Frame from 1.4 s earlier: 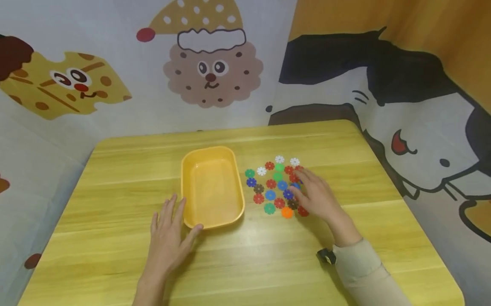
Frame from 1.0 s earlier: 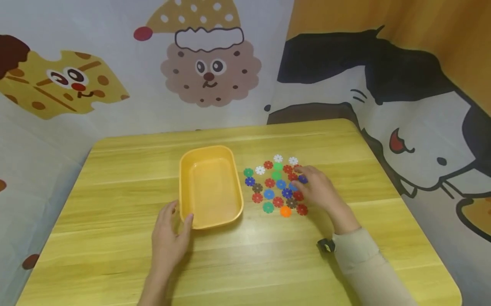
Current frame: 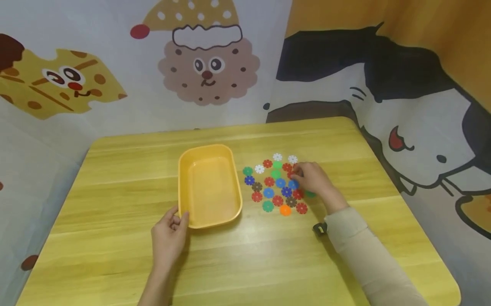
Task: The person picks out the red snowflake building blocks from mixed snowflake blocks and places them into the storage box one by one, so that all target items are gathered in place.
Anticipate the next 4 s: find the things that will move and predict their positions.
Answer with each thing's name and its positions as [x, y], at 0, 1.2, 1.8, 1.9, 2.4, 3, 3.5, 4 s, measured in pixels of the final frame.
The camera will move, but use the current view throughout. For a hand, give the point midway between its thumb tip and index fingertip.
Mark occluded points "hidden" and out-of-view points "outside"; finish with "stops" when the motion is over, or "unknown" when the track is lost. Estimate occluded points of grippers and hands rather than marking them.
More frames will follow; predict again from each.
red snowflake block: [292, 175] [292, 172] [290, 171] [287, 170] [271, 166] [244, 166] [229, 164] [215, 163]
right hand: [293, 176] [291, 173] [288, 174] [285, 173] [270, 167] [243, 167] [226, 166] [213, 165]

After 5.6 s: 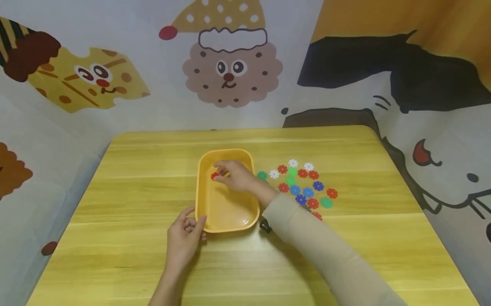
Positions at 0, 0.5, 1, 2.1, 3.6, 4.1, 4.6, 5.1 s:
red snowflake block: [271, 202] [271, 202] [271, 202] [271, 202] [270, 202] [271, 201] [266, 189] [257, 174]
right hand: [214, 173] [224, 169] [244, 162] [265, 198] [268, 208] [268, 206] [263, 193] [254, 176]

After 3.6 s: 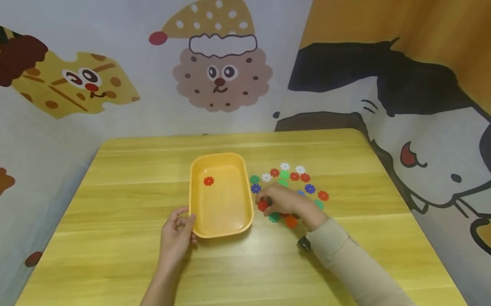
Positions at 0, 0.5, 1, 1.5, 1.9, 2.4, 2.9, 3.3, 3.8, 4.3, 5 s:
red snowflake block: [262, 205] [263, 204] [258, 193] [248, 177] [230, 178] [217, 179] [207, 182] [210, 189] stops
right hand: [261, 212] [261, 210] [255, 196] [246, 179] [228, 182] [214, 181] [205, 186] [207, 192] [205, 188] [214, 180] [246, 172]

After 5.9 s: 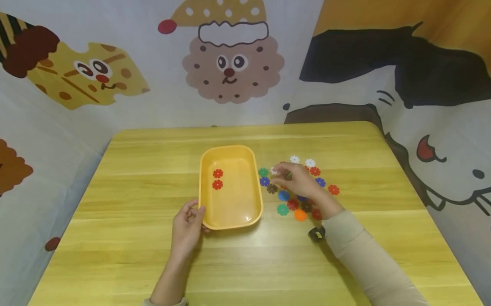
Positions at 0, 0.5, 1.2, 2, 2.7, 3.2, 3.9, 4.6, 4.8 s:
red snowflake block: [284, 184] [284, 184] [283, 183] [282, 181] [277, 172] [267, 169] [247, 174] [230, 179] [227, 180]
right hand: [274, 178] [282, 183] [286, 186] [281, 185] [275, 175] [266, 171] [246, 176] [228, 182] [225, 183]

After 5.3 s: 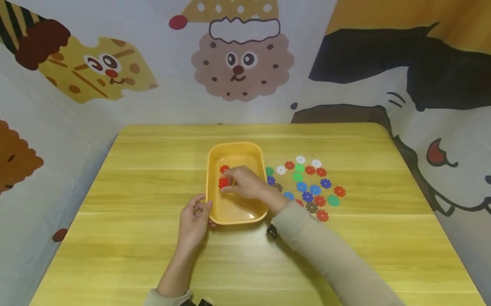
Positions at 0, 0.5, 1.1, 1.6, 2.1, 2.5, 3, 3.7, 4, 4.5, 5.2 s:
right hand: [222, 189] [224, 193] [224, 189] [227, 185] [237, 176] [254, 167] [272, 163] [287, 185] [293, 195] [298, 208] [298, 204]

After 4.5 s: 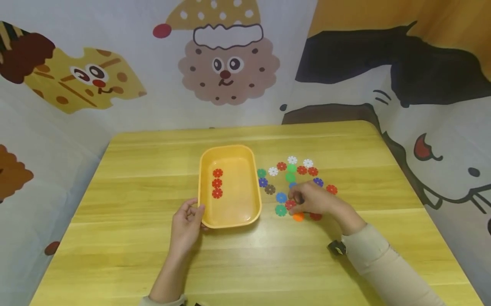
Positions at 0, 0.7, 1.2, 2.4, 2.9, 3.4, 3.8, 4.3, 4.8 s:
red snowflake block: [291, 204] [290, 201] [292, 195] [259, 183] [239, 186] [226, 189] [218, 196] [216, 200] [217, 201]
right hand: [290, 208] [290, 204] [289, 198] [256, 186] [237, 189] [223, 194] [216, 202] [216, 204] [219, 190]

